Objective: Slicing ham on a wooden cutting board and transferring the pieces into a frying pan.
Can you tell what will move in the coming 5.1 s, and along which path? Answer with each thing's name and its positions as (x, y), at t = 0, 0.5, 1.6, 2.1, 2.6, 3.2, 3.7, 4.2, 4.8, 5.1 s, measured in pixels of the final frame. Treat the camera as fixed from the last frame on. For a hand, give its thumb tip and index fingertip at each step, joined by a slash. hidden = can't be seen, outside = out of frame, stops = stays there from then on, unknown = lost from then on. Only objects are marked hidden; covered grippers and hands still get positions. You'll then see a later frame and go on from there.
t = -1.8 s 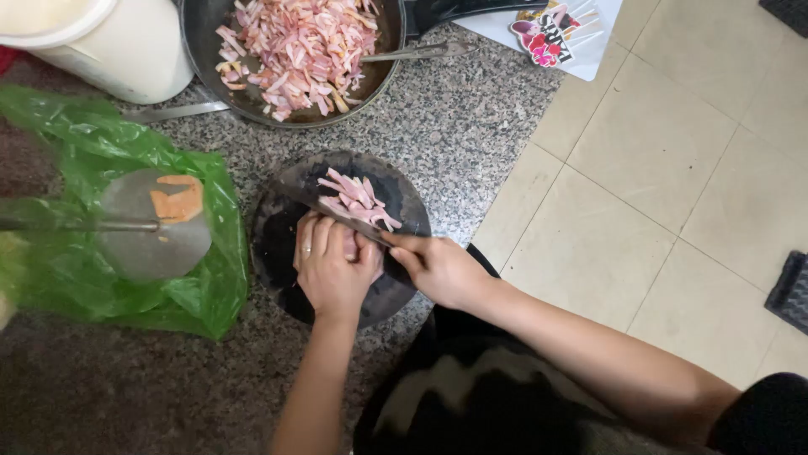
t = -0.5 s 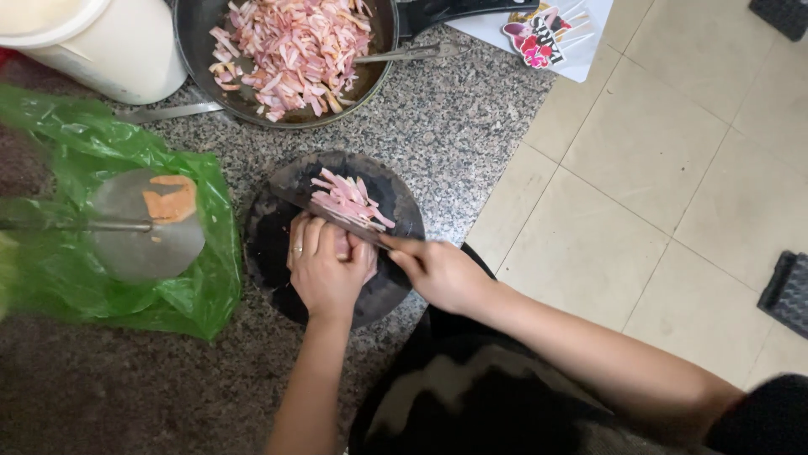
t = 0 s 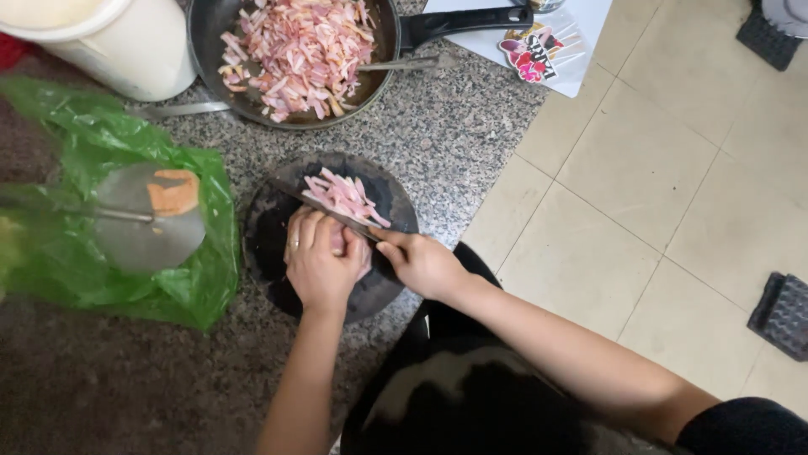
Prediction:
long knife with wooden handle: (356, 225) (382, 224) (352, 233) (333, 222) (389, 256) (346, 229) (388, 248) (383, 250) (380, 252) (339, 232)
left hand: (348, 236)/(338, 223) (348, 240)/(338, 228) (344, 237)/(336, 229) (340, 232)/(333, 222) (336, 233)/(327, 226) (339, 233)/(331, 222) (336, 229)/(325, 224) (336, 234)/(324, 225) stops
right hand: (390, 257)/(379, 247) (411, 257)/(394, 245) (374, 254)/(361, 240) (357, 241)/(345, 230) (422, 279)/(404, 264) (373, 250)/(361, 238) (427, 277)/(412, 258) (413, 273)/(393, 255) (413, 275)/(399, 260) (365, 252)/(347, 237)

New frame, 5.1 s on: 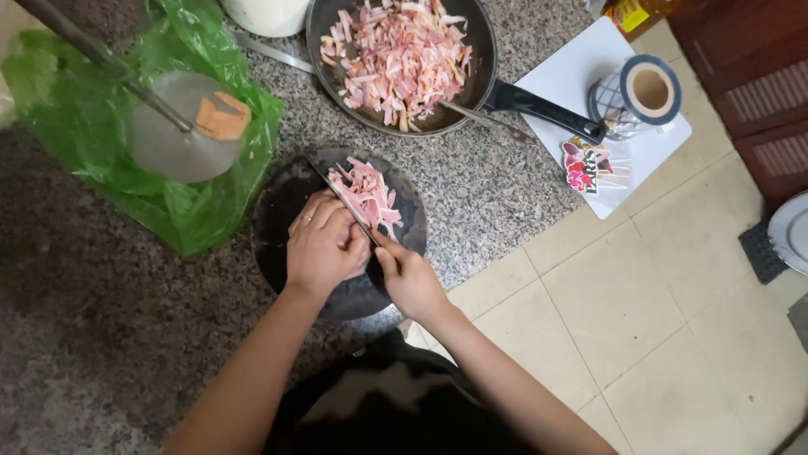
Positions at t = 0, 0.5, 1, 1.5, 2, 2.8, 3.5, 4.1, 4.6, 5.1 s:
long knife with wooden handle: (365, 227) (384, 251) (376, 232) (402, 269) (400, 267) (371, 242) (386, 246) (401, 272) (392, 267) (374, 245)
right hand: (380, 255)/(368, 235) (399, 276)/(388, 258) (391, 257)/(379, 250) (415, 292)/(401, 271) (411, 292)/(400, 272) (384, 265)/(372, 245) (399, 273)/(389, 256) (419, 304)/(405, 283) (403, 288)/(391, 272) (388, 270)/(378, 253)

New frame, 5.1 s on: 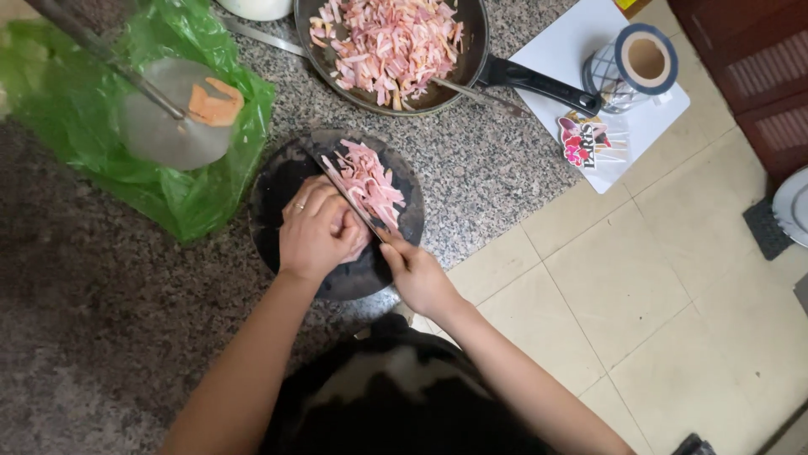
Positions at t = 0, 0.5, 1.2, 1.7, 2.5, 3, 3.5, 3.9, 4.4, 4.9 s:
long knife with wooden handle: (369, 225) (387, 240) (362, 225) (362, 221) (400, 238) (414, 242) (408, 253) (430, 238) (457, 252) (436, 248)
bunch of cut ham strips: (369, 183) (369, 183) (369, 183) (369, 183) (374, 185) (380, 182) (387, 189) (377, 185) (370, 182) (367, 193)
left hand: (350, 216)/(347, 204) (350, 217)/(346, 208) (350, 219)/(342, 209) (349, 219)/(346, 205) (348, 216)/(344, 206) (367, 227)/(379, 219) (365, 180)/(379, 174) (394, 229)/(413, 208) (404, 246)/(403, 237) (372, 230)/(352, 152)
right hand: (383, 250)/(374, 234) (401, 260)/(386, 241) (371, 248)/(359, 232) (373, 244)/(362, 230) (415, 265)/(400, 250) (418, 270)/(422, 246) (410, 285)/(414, 259) (451, 292)/(451, 268) (469, 281)/(461, 267) (452, 260)/(442, 254)

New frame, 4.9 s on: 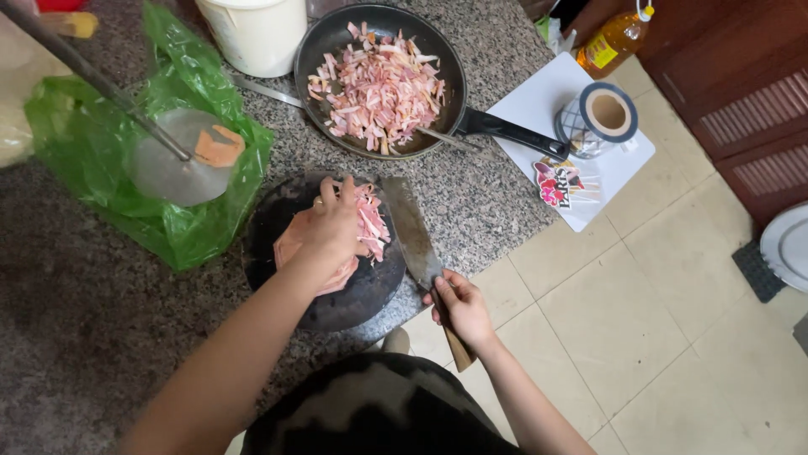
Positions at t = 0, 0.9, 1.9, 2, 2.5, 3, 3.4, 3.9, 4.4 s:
long knife with wooden handle: (425, 268) (413, 185) (427, 245) (422, 248) (440, 213) (479, 242) (479, 327) (485, 359) (384, 272)
bunch of cut ham strips: (362, 220) (384, 123) hidden hidden hidden hidden hidden hidden hidden
single ham strip: hidden hidden (400, 216) (394, 217) (411, 163) hidden hidden hidden hidden
left hand: (366, 253)/(347, 182) (386, 132)/(366, 57) (334, 299)/(307, 253) (331, 295)/(325, 275) (411, 179)/(406, 176) (368, 134)/(357, 112) (324, 268)/(318, 245) (351, 275)/(334, 236) (340, 260)/(340, 249)
right hand: (441, 279)/(432, 275) (414, 207)/(411, 184) (426, 270)/(426, 247) (421, 269)/(418, 248) (439, 239)/(441, 213) (469, 275)/(471, 259) (491, 339)/(483, 322) (482, 387)/(487, 367) (387, 294)/(388, 263)

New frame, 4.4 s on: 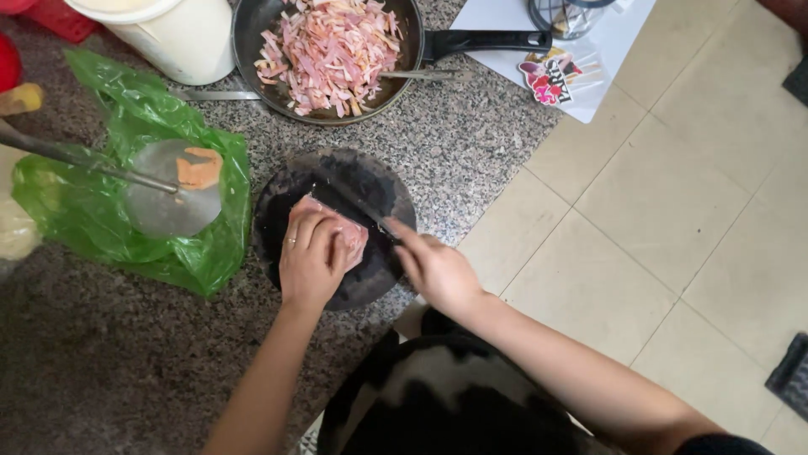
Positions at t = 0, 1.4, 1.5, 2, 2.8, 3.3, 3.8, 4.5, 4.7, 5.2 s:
long knife with wooden handle: (386, 233) (384, 242) (365, 231) (353, 224) (351, 227) (366, 239) (375, 239) (348, 229) (371, 244) (375, 243)
right hand: (396, 253)/(388, 222) (415, 268)/(403, 251) (393, 255)/(379, 237) (374, 245)/(363, 226) (380, 251)/(369, 230) (398, 261)/(388, 243) (401, 261)/(390, 245) (370, 248)/(360, 233) (400, 266)/(389, 248) (404, 266)/(393, 250)

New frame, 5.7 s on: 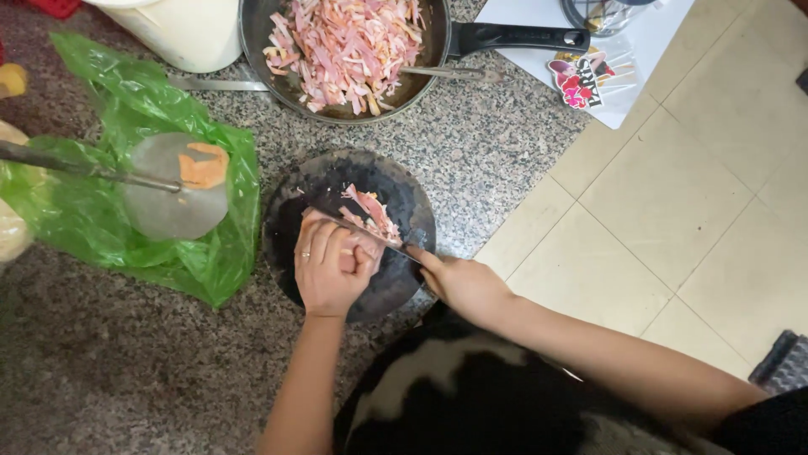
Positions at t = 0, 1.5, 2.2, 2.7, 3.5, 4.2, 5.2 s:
long knife with wooden handle: (400, 250) (368, 231) (377, 243) (370, 236) (363, 234) (401, 258) (388, 248)
right hand: (426, 274)/(413, 254) (391, 255)/(381, 237) (405, 264)/(389, 241) (392, 258)/(379, 239) (384, 258)/(375, 241) (439, 282)/(419, 259) (409, 268)/(391, 246)

